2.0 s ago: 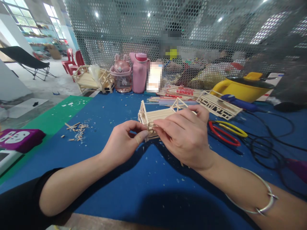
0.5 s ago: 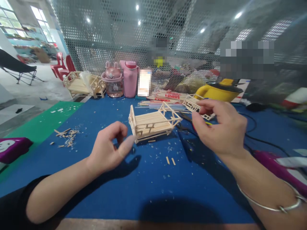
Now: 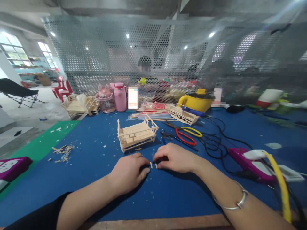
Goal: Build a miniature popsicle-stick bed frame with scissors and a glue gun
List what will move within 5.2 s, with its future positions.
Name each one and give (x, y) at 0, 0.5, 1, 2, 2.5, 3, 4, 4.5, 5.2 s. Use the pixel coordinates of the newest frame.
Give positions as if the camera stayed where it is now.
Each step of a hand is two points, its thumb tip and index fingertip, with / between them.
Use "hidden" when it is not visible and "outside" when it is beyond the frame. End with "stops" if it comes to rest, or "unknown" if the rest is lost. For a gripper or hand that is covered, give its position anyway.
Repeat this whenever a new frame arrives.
miniature popsicle-stick bed frame: (137, 134) (137, 134) (137, 134) (137, 134) (138, 131) (138, 132) (137, 133) (142, 124) (135, 127)
short wooden stick piece: (156, 166) (147, 156) (136, 144) (138, 152) (133, 141) (132, 140) (139, 143) (170, 120) (160, 126)
left hand: (149, 167)/(151, 166) (146, 167)/(147, 170) (131, 145)/(129, 158) (111, 131)/(111, 128) (116, 136)/(118, 122) (117, 138)/(119, 124) (135, 117)/(134, 124) (143, 113)/(146, 118) (123, 128)/(127, 127)
right hand: (158, 166)/(153, 164) (154, 157)/(156, 161) (133, 137)/(133, 136) (140, 151)/(143, 153) (133, 141)/(135, 144) (132, 140)/(134, 143) (139, 144)/(143, 148) (172, 118)/(172, 122) (159, 127)/(161, 131)

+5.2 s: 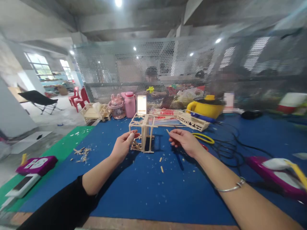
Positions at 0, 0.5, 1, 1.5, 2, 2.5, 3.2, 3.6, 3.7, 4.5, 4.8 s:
short wooden stick piece: (168, 132) (163, 133) (158, 139) (157, 140) (156, 141) (156, 142) (155, 142) (155, 142) (155, 143) (152, 147) (152, 147)
left hand: (134, 133)/(137, 132) (127, 150)/(130, 140) (133, 148)/(133, 135) (133, 148)/(133, 135) (134, 147)/(133, 135) (135, 149)/(133, 134) (134, 147)/(133, 136) (134, 148)/(134, 137) (133, 148)/(133, 136) stops
right hand: (167, 133)/(170, 137) (163, 135)/(166, 137) (158, 142)/(161, 144) (157, 142)/(159, 144) (156, 143)/(159, 146) (156, 144)/(158, 146) (156, 145)/(158, 147) (155, 145)/(158, 146) (155, 145)/(158, 147) (153, 149)/(155, 150) (152, 149)/(155, 151)

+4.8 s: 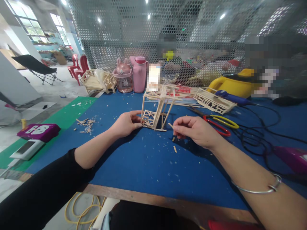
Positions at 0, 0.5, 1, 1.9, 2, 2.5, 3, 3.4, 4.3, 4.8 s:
short wooden stick piece: (171, 126) (154, 129) (149, 126) (149, 125) (149, 125) (149, 126) (149, 125) (156, 123) (165, 119) (168, 116)
left hand: (143, 126)/(145, 113) (143, 127)/(147, 114) (143, 128)/(147, 113) (143, 127)/(146, 111) (143, 127)/(146, 111) (143, 127)/(146, 111) (147, 126)/(147, 112) (146, 126)/(147, 113) (145, 121)/(148, 114) (132, 110)/(131, 109)
right hand: (172, 128)/(173, 130) (158, 128)/(158, 130) (152, 126)/(153, 127) (151, 126)/(152, 127) (151, 126)/(152, 127) (152, 126)/(152, 127) (153, 127)/(152, 127) (161, 124)/(156, 123) (168, 122)/(167, 124) (173, 118)/(170, 121)

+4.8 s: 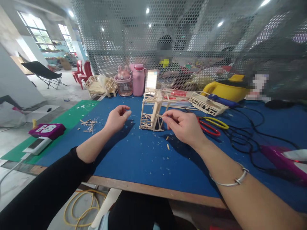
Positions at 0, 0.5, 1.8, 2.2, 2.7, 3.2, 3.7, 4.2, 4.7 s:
miniature popsicle-stick bed frame: (154, 111) (154, 111) (154, 111) (155, 110) (154, 104) (154, 103) (155, 103) (155, 104) (150, 104)
short wooden stick piece: (161, 116) (168, 132) (172, 136) (172, 136) (172, 136) hidden hidden hidden hidden
left hand: (131, 112)/(130, 110) (137, 114)/(136, 114) (138, 115)/(137, 114) (148, 114)/(148, 115) (148, 103)/(149, 106) (148, 103)/(149, 106) (148, 104)/(149, 106) (149, 105)/(150, 107) (146, 104)/(147, 106)
right hand: (164, 118)/(163, 120) (172, 133)/(173, 136) (178, 123)/(178, 125) (170, 124)/(169, 122) (168, 117)/(165, 114) (155, 122)/(147, 117) (154, 122)/(146, 118) (153, 123)/(146, 119) (163, 122)/(157, 113)

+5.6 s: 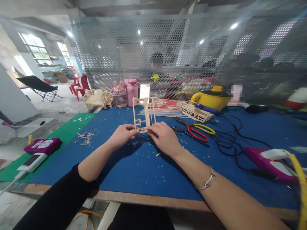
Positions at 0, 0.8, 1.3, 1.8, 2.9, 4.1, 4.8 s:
left hand: (141, 131)/(140, 132) (140, 130)/(141, 130) (127, 115)/(130, 120) (104, 109)/(101, 107) (133, 119)/(135, 120) (139, 129)/(135, 118) (141, 139)/(140, 126)
right hand: (149, 132)/(146, 130) (149, 132)/(146, 130) (149, 132)/(146, 130) (148, 132)/(146, 130) (148, 133)/(145, 130) (148, 133)/(145, 131) (149, 138)/(148, 141)

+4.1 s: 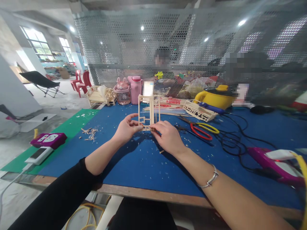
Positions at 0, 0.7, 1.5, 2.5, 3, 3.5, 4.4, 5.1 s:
miniature popsicle-stick bed frame: (149, 112) (148, 117) (152, 118) (152, 119) (153, 118) stops
short wooden stick piece: (162, 151) (162, 151) hidden (158, 151) (144, 134) stops
left hand: (144, 126)/(139, 115) (145, 136)/(144, 124) (143, 135)/(142, 122) (135, 129)/(138, 123) (135, 134)/(141, 124) (142, 135)/(143, 123) stops
right hand: (152, 130)/(149, 129) (153, 136)/(152, 138) (152, 139)/(151, 139) (162, 151)/(163, 152) (145, 134)/(147, 136) stops

